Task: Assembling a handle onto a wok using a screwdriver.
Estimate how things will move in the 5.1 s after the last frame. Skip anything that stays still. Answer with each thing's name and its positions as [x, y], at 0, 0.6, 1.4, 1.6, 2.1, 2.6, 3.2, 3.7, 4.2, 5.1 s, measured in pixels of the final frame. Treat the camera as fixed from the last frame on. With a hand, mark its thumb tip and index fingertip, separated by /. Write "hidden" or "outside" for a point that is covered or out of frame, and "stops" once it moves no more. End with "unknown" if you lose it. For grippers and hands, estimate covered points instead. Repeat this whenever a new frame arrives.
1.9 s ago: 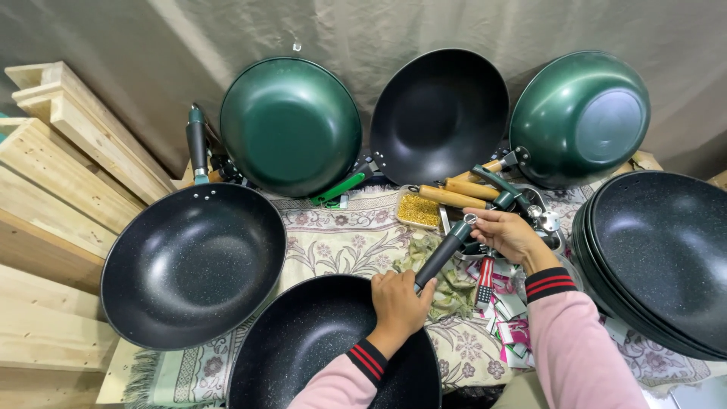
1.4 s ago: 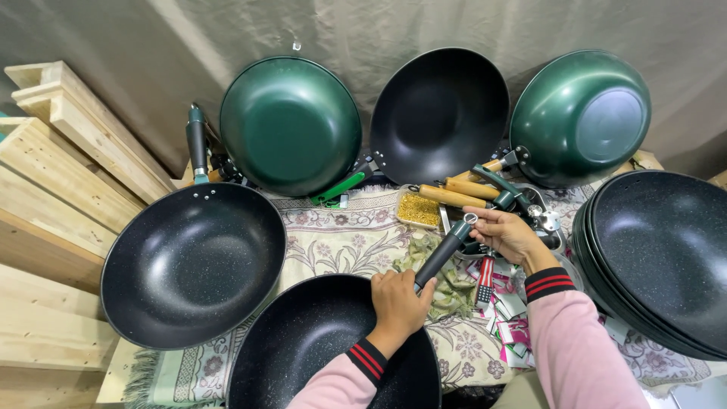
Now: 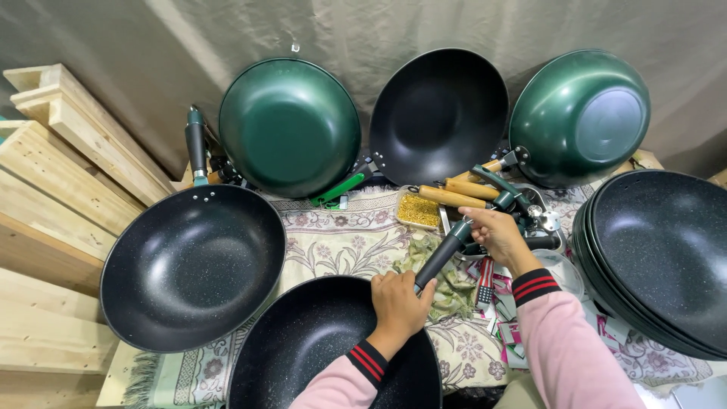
right hand: [464, 210]/[465, 210] [472, 222]/[464, 213] [468, 220]/[464, 215] [465, 219]/[460, 215] [464, 217]/[459, 215] [479, 226]/[467, 210] [473, 225]/[463, 212] [472, 222]/[461, 215] [459, 218]/[464, 222] [469, 218]/[461, 217]

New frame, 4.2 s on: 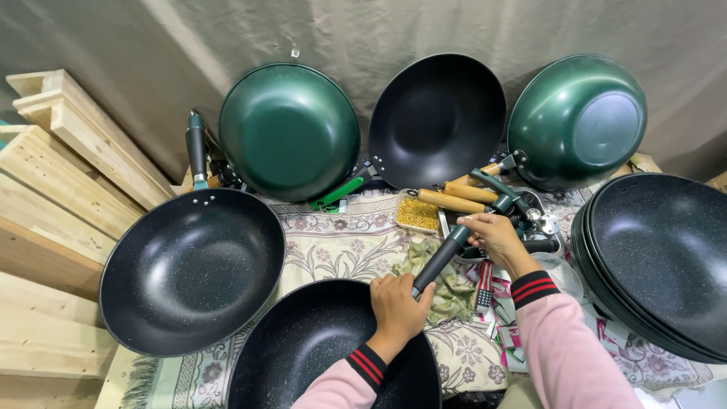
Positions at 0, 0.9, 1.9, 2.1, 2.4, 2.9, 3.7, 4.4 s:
right hand: [458, 221]/[462, 225] [468, 221]/[460, 220] [473, 230]/[460, 215] [473, 229]/[461, 214] [470, 227]/[461, 216] [466, 221]/[462, 217] [461, 218]/[461, 216] [471, 228]/[461, 215]

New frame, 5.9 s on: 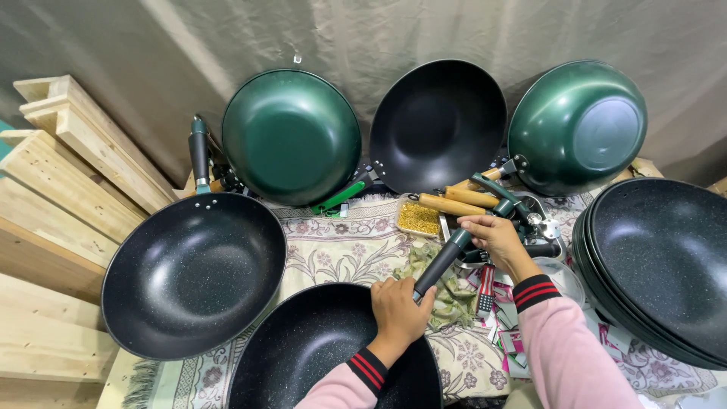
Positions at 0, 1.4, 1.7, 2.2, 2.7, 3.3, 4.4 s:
right hand: [463, 225]/[459, 221] [473, 237]/[463, 218] [471, 234]/[462, 219] [470, 228]/[463, 224] [468, 227]/[464, 226] [465, 225]/[468, 233] [461, 221]/[475, 229]

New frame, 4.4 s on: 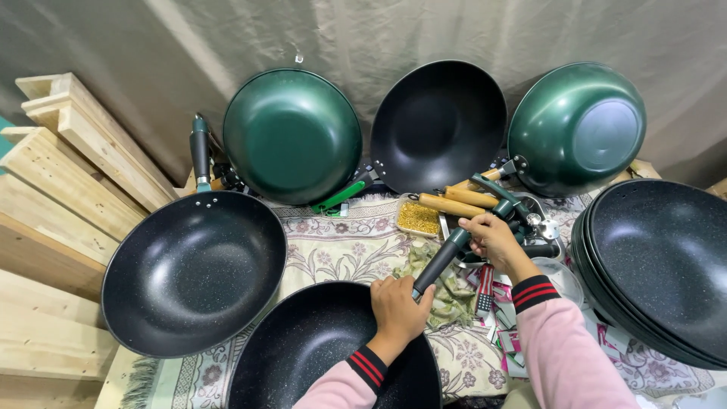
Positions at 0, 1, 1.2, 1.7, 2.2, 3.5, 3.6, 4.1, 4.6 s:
right hand: [460, 221]/[474, 228] [457, 221]/[478, 235] [464, 215]/[461, 220] [479, 219]/[449, 218] [479, 215]/[460, 224] [464, 214]/[453, 221] [463, 217]/[452, 221] [462, 220]/[457, 225] [460, 219]/[459, 232]

